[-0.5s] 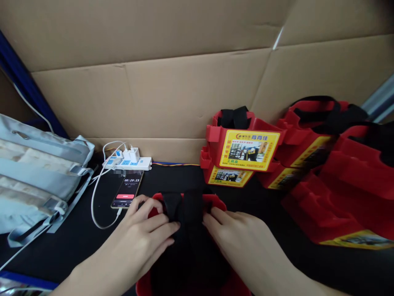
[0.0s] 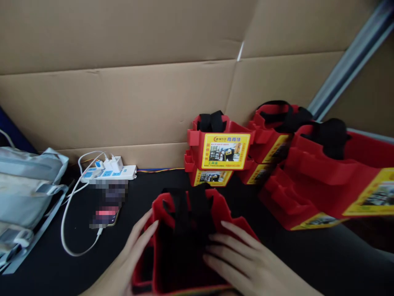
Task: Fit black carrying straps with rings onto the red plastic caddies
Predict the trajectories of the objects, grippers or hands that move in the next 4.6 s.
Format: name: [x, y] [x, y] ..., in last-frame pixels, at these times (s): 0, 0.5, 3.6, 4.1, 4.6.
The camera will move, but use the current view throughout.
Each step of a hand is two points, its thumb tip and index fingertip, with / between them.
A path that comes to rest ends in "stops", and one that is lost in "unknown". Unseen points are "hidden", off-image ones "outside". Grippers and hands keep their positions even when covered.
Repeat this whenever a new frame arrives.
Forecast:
red plastic caddy with yellow label: [190, 245] [230, 195] [240, 184] [213, 202] [187, 212]
black strap with metal rings: [187, 210] [228, 171] [236, 167] [208, 177] [196, 172]
left hand: [159, 270]/[155, 212] [216, 217]/[213, 173] unknown
right hand: [220, 277]/[203, 256] [239, 216]/[238, 193] unknown

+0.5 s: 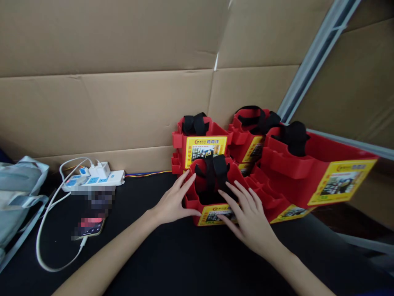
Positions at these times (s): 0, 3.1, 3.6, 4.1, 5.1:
red plastic caddy with yellow label: [214, 193] [225, 183] [200, 202] [175, 213] [166, 226]
black strap with metal rings: [213, 171] [221, 167] [196, 178] [184, 173] [162, 164]

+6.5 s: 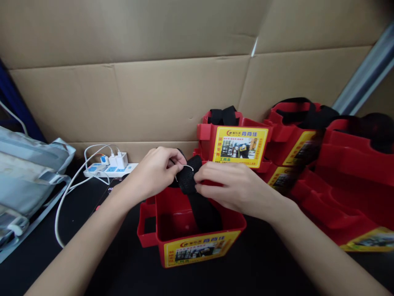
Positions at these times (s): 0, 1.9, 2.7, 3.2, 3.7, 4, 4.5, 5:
red plastic caddy with yellow label: [194, 222] [194, 222] [200, 212] [205, 218] [195, 212] [199, 214] [198, 215] [178, 207]
black strap with metal rings: [191, 181] [197, 183] [209, 189] [204, 197] [205, 209] [206, 217] [209, 225] [191, 224]
left hand: [180, 165]/[186, 169] [123, 153]/[131, 143] [164, 180]/[175, 171] [173, 185]/[180, 178] [166, 178]/[175, 170] [169, 182]/[176, 175] [159, 178]/[172, 174] [153, 173]/[167, 165]

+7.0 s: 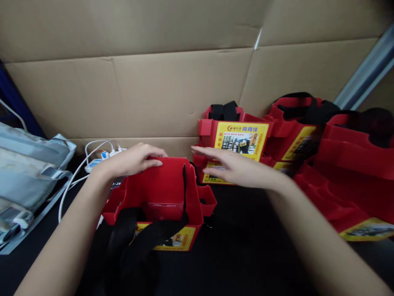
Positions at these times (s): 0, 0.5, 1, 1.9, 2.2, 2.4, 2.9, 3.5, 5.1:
red plastic caddy with yellow label: [160, 203] [160, 207] [162, 209] [157, 210] [158, 213] [158, 214] [154, 200] [155, 162] [154, 149]
black strap with metal rings: [154, 234] [195, 189] [188, 186] [182, 186] [188, 187] [204, 184] [213, 209] [216, 243] [60, 207]
red plastic caddy with yellow label: [236, 135] [236, 135] [236, 135] [236, 135] [236, 135] [236, 135] [236, 135] [236, 135] [254, 113]
black strap with metal rings: [224, 112] [224, 112] [224, 112] [224, 112] [224, 112] [224, 112] [224, 112] [224, 112] [248, 76]
left hand: [163, 163]/[166, 167] [163, 163]/[167, 167] [162, 162]/[165, 165] [163, 164]/[166, 167] [162, 163]/[166, 166] [161, 164]/[166, 167] [158, 156]/[161, 158] [155, 168]/[159, 161] [46, 197]/[47, 174]
right hand: [207, 172]/[191, 152] [195, 176]/[181, 158] [198, 181]/[192, 177] [206, 186]/[205, 188] [194, 172]/[189, 176] [204, 185]/[200, 184] [212, 191]/[207, 194] [227, 275]/[209, 232] [269, 129]/[270, 120]

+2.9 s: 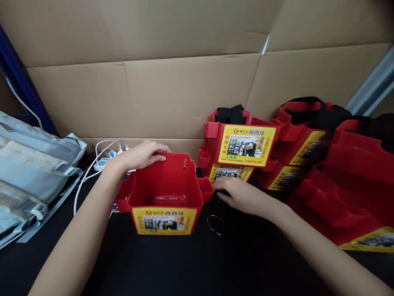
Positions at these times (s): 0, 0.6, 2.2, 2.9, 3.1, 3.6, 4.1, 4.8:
red plastic caddy with yellow label: [166, 195] [164, 161] [165, 149] stops
black strap with metal rings: [219, 210] [221, 243] [71, 201] [71, 208] stops
red plastic caddy with yellow label: [241, 139] [241, 139] [261, 117] [190, 216] stops
black strap with metal rings: [230, 115] [230, 115] [257, 81] [184, 182] [179, 186] [181, 157] [209, 168] [186, 171]
left hand: [166, 156]/[168, 158] [162, 167]/[165, 161] [60, 191]/[62, 170] [176, 224]/[195, 226] [179, 211]/[189, 215] [167, 115]/[155, 120] [221, 203]/[207, 182] [196, 171]/[197, 183]
right hand: [218, 192]/[213, 195] [232, 274]/[214, 232] [277, 132]/[278, 123] [203, 239]/[196, 234] [207, 240]/[199, 223] [195, 176]/[194, 178] [210, 159]/[208, 152] [207, 169]/[199, 164]

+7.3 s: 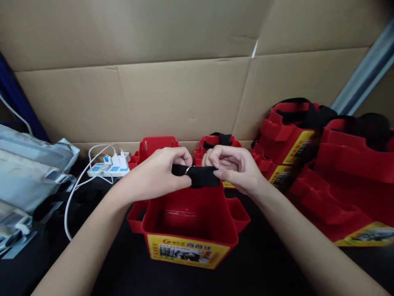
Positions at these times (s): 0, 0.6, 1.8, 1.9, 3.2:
red plastic caddy with yellow label: [190, 220] [190, 220] [185, 216] [185, 211] [183, 212]
black strap with metal rings: [197, 175] [196, 182] [203, 214] [201, 220] [244, 159]
left hand: [186, 178]/[190, 171] [199, 177]/[198, 181] [165, 168]/[159, 172] [166, 168]/[158, 171] [158, 170]/[156, 173]
right hand: [213, 172]/[220, 168] [201, 185]/[191, 151] [258, 254]/[239, 241] [266, 230]/[246, 239] [225, 158]/[213, 144]

